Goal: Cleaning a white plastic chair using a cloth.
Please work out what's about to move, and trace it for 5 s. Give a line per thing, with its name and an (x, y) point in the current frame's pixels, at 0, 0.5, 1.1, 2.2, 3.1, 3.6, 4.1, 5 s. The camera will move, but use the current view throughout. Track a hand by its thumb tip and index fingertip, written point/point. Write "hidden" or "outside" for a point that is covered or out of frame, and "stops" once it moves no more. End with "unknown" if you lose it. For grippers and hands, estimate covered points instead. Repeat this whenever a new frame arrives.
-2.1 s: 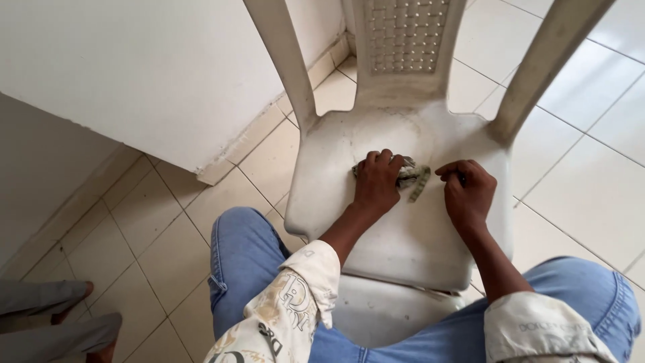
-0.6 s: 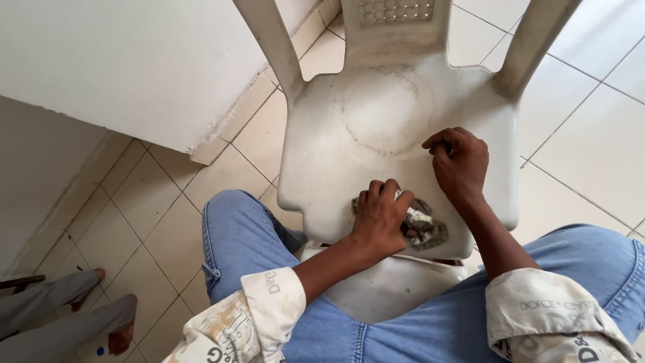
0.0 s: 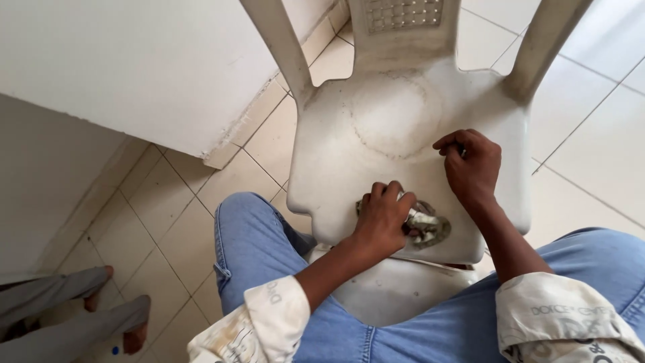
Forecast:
crumpled grey-green cloth: (411, 219) (405, 122) (390, 211) (404, 153) (374, 165) (379, 127) (392, 202) (394, 170)
left hand: (402, 229)/(411, 206) (407, 134)/(405, 111) (375, 220)/(396, 202) (405, 166)/(408, 139) (378, 171)/(381, 150) (375, 128)/(379, 114) (383, 213)/(394, 192) (390, 177)/(396, 155)
right hand: (453, 151)/(438, 144) (449, 151)/(436, 144) (450, 150)/(435, 144) (448, 151)/(433, 146) (449, 154)/(435, 152) (445, 156)/(431, 155) (447, 159)/(436, 160) (442, 161)/(429, 162)

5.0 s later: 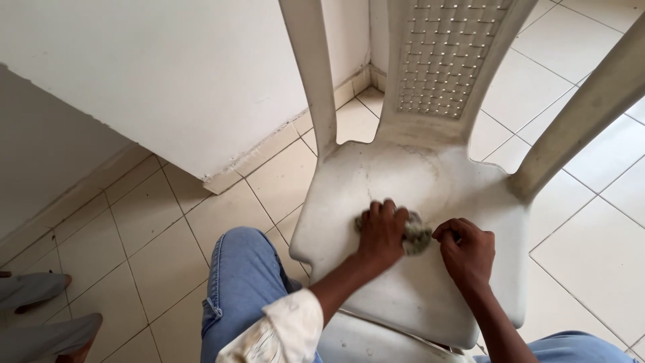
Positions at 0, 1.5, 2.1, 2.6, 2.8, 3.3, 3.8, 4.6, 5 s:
crumpled grey-green cloth: (401, 232) (395, 274) (387, 184) (394, 263) (390, 259) (396, 188) (397, 264) (408, 194) (408, 267)
left hand: (396, 238)/(405, 218) (383, 282)/(396, 263) (381, 185)/(387, 171) (380, 271)/(395, 252) (379, 263)/(396, 246) (397, 195)/(396, 173) (383, 261)/(394, 244) (404, 200)/(413, 181) (398, 272)/(421, 255)
right hand: (449, 233)/(437, 231) (449, 236)/(436, 230) (442, 231)/(431, 230) (444, 242)/(432, 243) (444, 242)/(431, 243) (439, 235)/(428, 239) (443, 240)/(431, 238) (433, 240)/(427, 242) (472, 228)/(460, 225)

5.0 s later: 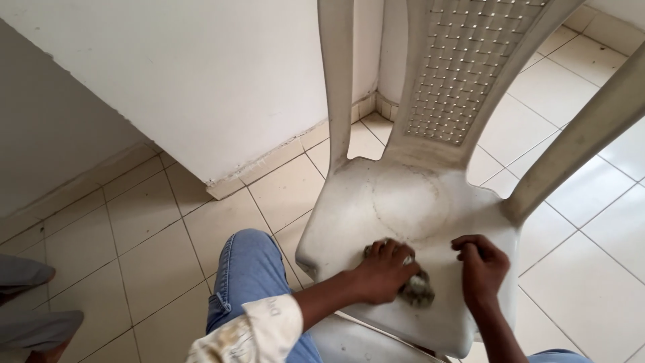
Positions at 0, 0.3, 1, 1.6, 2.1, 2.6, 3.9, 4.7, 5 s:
crumpled grey-green cloth: (405, 278) (386, 273) (409, 256) (418, 245) (371, 240) (368, 193) (418, 207) (466, 216) (415, 233)
left hand: (396, 282)/(418, 268) (379, 275)/(399, 268) (393, 262)/(420, 246) (416, 264)/(419, 223) (328, 209)/(315, 193) (333, 210)/(316, 191) (332, 211)/(314, 193) stops
right hand: (467, 245)/(456, 241) (453, 248)/(443, 244) (453, 245)/(443, 242) (426, 244)/(429, 229) (343, 268)/(351, 238) (326, 229)/(318, 208) (410, 233)/(414, 213) (452, 233)/(464, 205) (402, 252)/(405, 220)

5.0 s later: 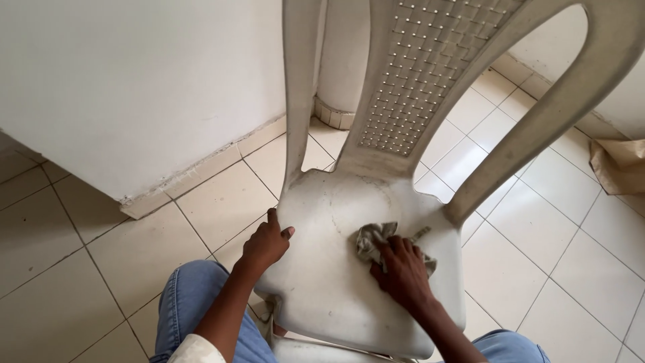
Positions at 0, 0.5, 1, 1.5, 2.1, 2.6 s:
crumpled grey-green cloth: (386, 247) (441, 224) (448, 223) (441, 232) (427, 221) (381, 232)
right hand: (375, 267)/(374, 234) (428, 240)/(438, 217) (435, 234)/(452, 225) (429, 240)/(445, 223) (410, 234)/(425, 214) (370, 249)/(374, 221)

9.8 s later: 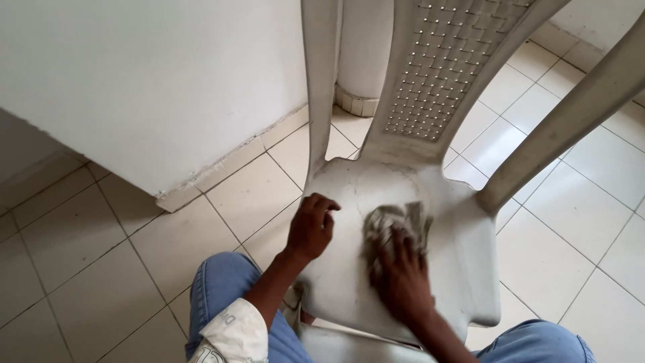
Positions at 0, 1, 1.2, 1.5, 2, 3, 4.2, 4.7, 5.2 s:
crumpled grey-green cloth: (395, 235) (403, 170) (393, 173) (421, 176) (394, 213) (378, 240) (406, 217) (392, 223) (373, 228)
left hand: (331, 217)/(338, 208) (324, 218)/(325, 215) (324, 217)/(325, 216) (324, 217)/(325, 215) (323, 216)/(324, 217) (320, 218)/(322, 218) stops
right hand: (381, 258)/(385, 228) (391, 198)/(388, 174) (379, 198)/(382, 173) (386, 211)/(382, 190) (396, 240)/(397, 214) (378, 273)/(373, 244) (400, 245)/(397, 218) (377, 261)/(368, 236) (381, 254)/(376, 228)

